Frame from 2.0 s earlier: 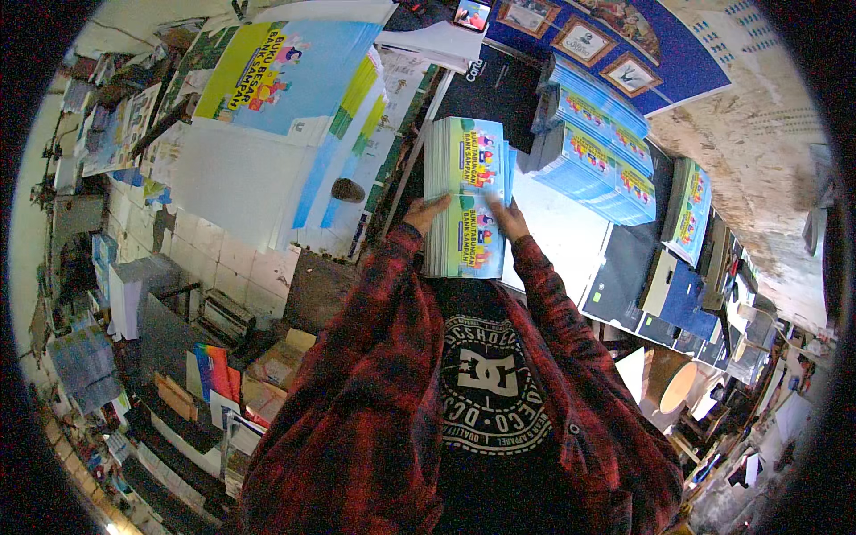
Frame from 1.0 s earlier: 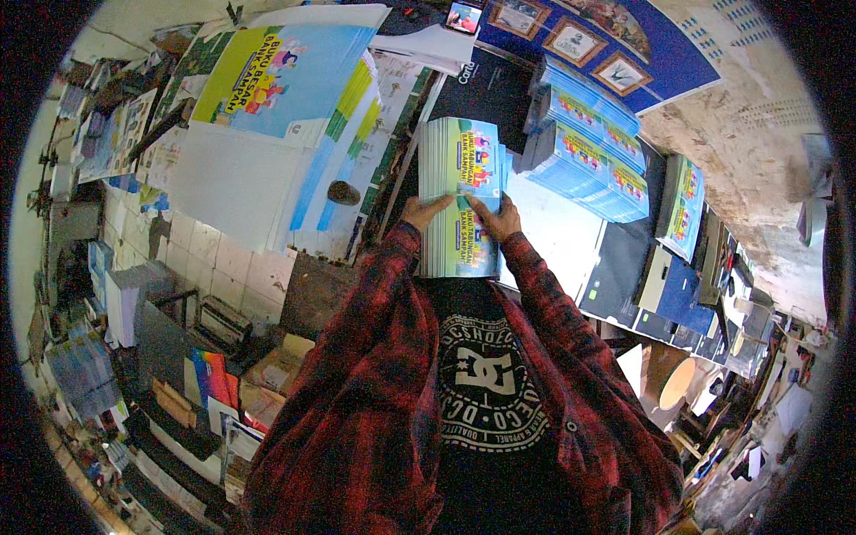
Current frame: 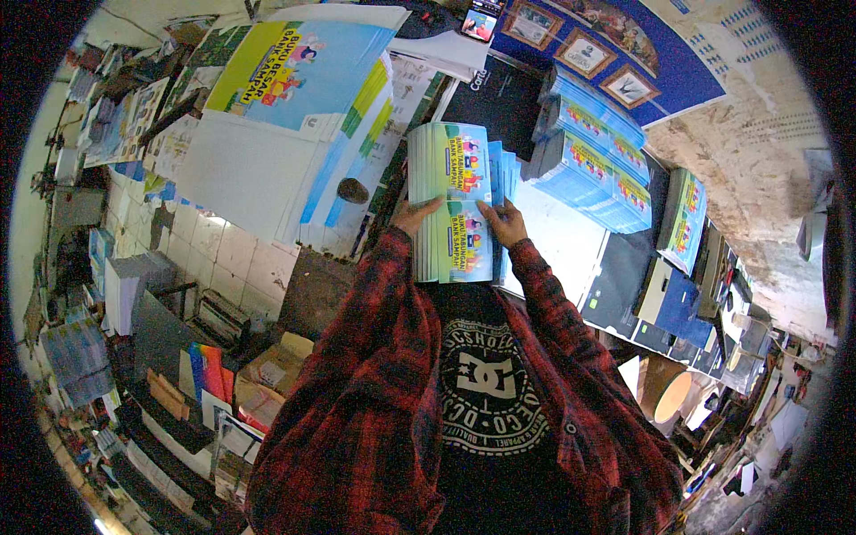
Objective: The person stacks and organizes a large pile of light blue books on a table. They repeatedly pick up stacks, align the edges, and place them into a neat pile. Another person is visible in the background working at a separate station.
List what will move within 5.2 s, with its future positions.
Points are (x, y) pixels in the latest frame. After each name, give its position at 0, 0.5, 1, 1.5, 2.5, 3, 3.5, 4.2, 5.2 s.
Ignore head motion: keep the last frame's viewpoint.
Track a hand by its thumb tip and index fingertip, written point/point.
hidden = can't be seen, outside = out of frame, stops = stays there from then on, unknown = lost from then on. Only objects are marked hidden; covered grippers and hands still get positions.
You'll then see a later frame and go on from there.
stack of light blue booklets: (449, 202) (456, 203) (443, 203) (459, 201) (419, 202) (413, 205) (417, 203) (428, 203) (437, 200)
light blue and green booklet: hidden hidden hidden hidden (506, 204) (530, 194) (490, 206) hidden hidden
left hand: (437, 204)/(429, 198) (441, 203)/(441, 201) (425, 204)/(427, 204) (440, 202)/(441, 202) (400, 209)/(408, 202) (396, 208)/(404, 205) (394, 207)/(405, 205) (413, 206)/(416, 202) (431, 202)/(433, 198)
right hand: (479, 208)/(495, 197) (479, 206)/(492, 200) (493, 220)/(499, 193) (482, 203)/(497, 192) (490, 210)/(533, 184) (539, 199)/(553, 196) (491, 212)/(516, 205) (489, 219)/(490, 201) (492, 207)/(514, 200)

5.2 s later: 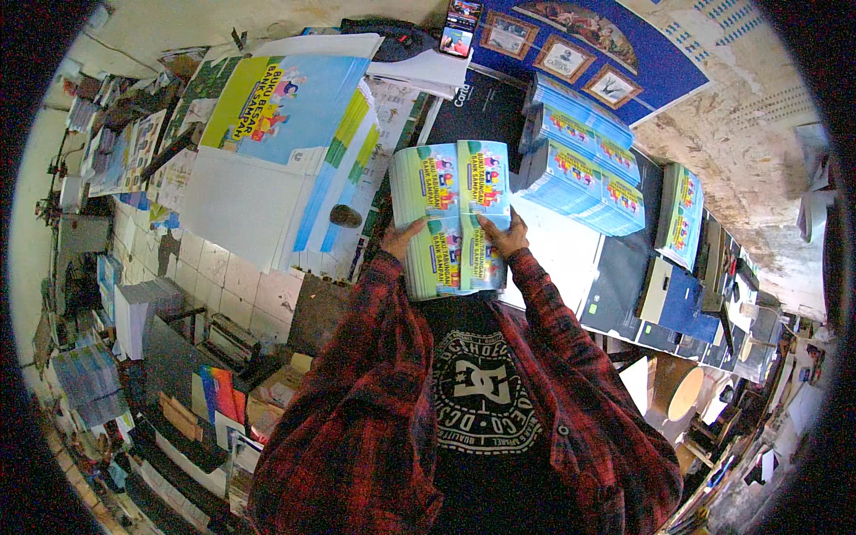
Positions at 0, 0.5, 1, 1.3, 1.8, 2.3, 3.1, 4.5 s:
stack of light blue booklets: (428, 219) (447, 219) (423, 221) (438, 222) (445, 220) (439, 221) (423, 221) (416, 223)
left hand: (422, 221)/(425, 217) (435, 221)/(433, 220) (407, 232)/(412, 218) (429, 224)/(429, 215) (431, 220)/(435, 219) (424, 224)/(427, 218) (407, 224)/(414, 218) (397, 226)/(404, 223)
right hand: (483, 221)/(505, 212) (467, 224)/(496, 203) (484, 225)/(504, 206) (476, 226)/(499, 200) (470, 223)/(497, 202) (462, 224)/(504, 200) (468, 233)/(474, 200) (484, 227)/(476, 203)

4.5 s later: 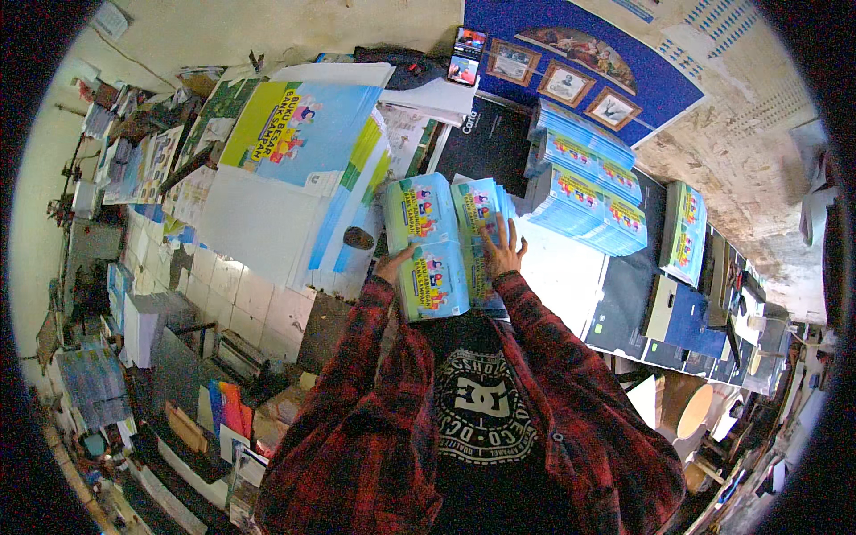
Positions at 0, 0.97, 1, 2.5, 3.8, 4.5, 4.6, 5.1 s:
stack of light blue booklets: (425, 246) (425, 244) (426, 245) (420, 245) (448, 244) (421, 246) (424, 246) (452, 242)
left hand: (408, 249)/(415, 246) (420, 246)/(423, 241) (415, 247)/(419, 241) (410, 247)/(413, 242) (432, 245)/(431, 236) (403, 250)/(413, 248) (407, 250)/(419, 246) (438, 243)/(432, 235)
right hand: (491, 250)/(483, 226) (473, 244)/(497, 214) (475, 245)/(499, 214) (481, 243)/(497, 225) (465, 249)/(492, 216) (489, 255)/(483, 230) (487, 254)/(484, 232) (464, 246)/(498, 223)

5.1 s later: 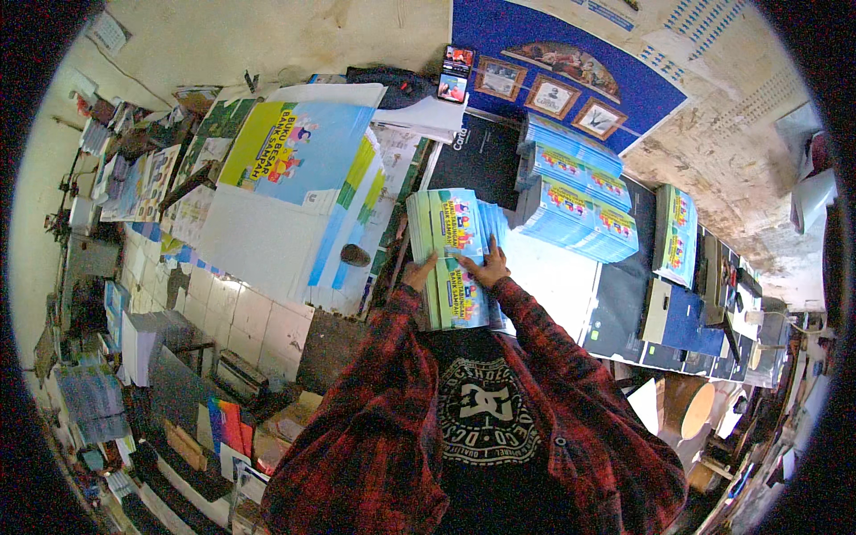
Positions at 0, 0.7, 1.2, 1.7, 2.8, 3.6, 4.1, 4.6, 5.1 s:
stack of light blue booklets: (448, 257) (416, 263) (441, 259) (424, 262) (417, 265) (408, 267) (412, 267) (442, 257) (415, 265)
left hand: (434, 259)/(429, 251) (397, 267)/(405, 261) (424, 258)/(423, 254) (413, 265)/(414, 259) (392, 270)/(399, 261) (395, 269)/(402, 265) (395, 269)/(405, 268) (428, 259)/(429, 251) (403, 278)/(405, 261)
right hand: (460, 260)/(492, 238) (474, 268)/(477, 247) (455, 265)/(483, 244) (450, 262)/(477, 247) (431, 276)/(438, 238) (447, 276)/(445, 246) (469, 279)/(462, 260) (453, 259)/(468, 263) (468, 267)/(475, 240)

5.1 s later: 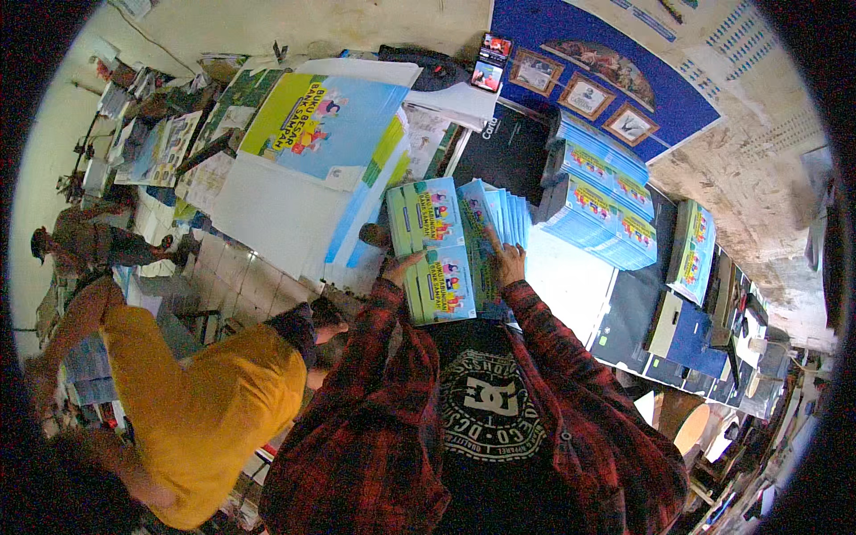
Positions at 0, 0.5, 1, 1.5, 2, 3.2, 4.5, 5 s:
stack of light blue booklets: (431, 250) (458, 246) (449, 252) (467, 244) (468, 242) (468, 245) (469, 247) (476, 244)
left hand: (418, 263)/(420, 246) (444, 248)/(449, 240) (441, 254)/(448, 248) (462, 247)/(459, 237) (459, 237)/(454, 227) (449, 249)/(447, 240) unknown
right hand: (485, 257)/(494, 230) (471, 255)/(490, 259) (472, 257)/(485, 264) (487, 242)/(494, 259) (491, 240)/(491, 255) (493, 240)/(494, 256) (485, 245)/(500, 226) (507, 251)/(511, 232)

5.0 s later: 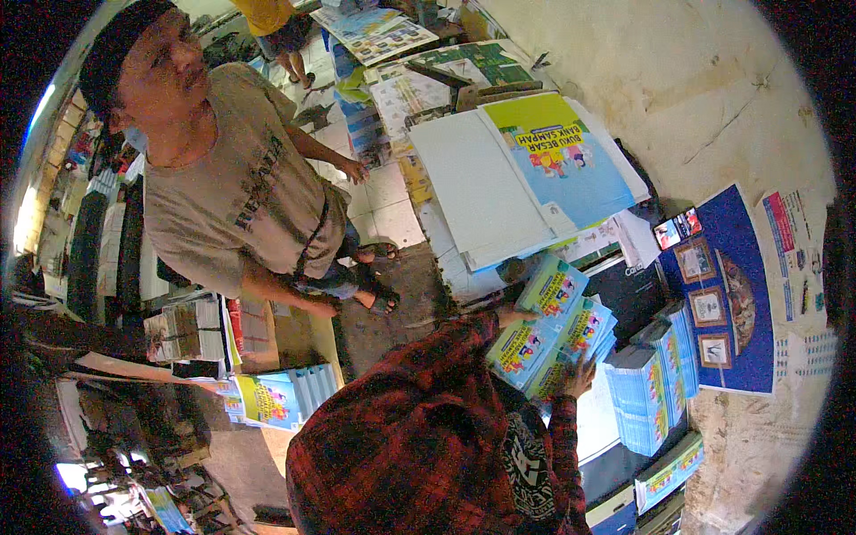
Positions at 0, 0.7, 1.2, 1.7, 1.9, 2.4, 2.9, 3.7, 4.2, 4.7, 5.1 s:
stack of light blue booklets: (558, 339) (567, 343) hidden hidden hidden (541, 340) (544, 334) (549, 325) (535, 288) (542, 298) (536, 314)
light blue and green booklet: hidden hidden hidden hidden hidden hidden hidden hidden (562, 334) (580, 369) hidden
right hand: (567, 361)/(582, 351) (581, 352)/(593, 349) (577, 362)/(592, 348) (557, 336)/(582, 338) (559, 334)/(577, 337) (552, 352)/(577, 349) (567, 360)/(587, 348) (569, 336)/(587, 344) (568, 331)/(588, 340) (580, 460)/(598, 437) (572, 491)/(587, 469)

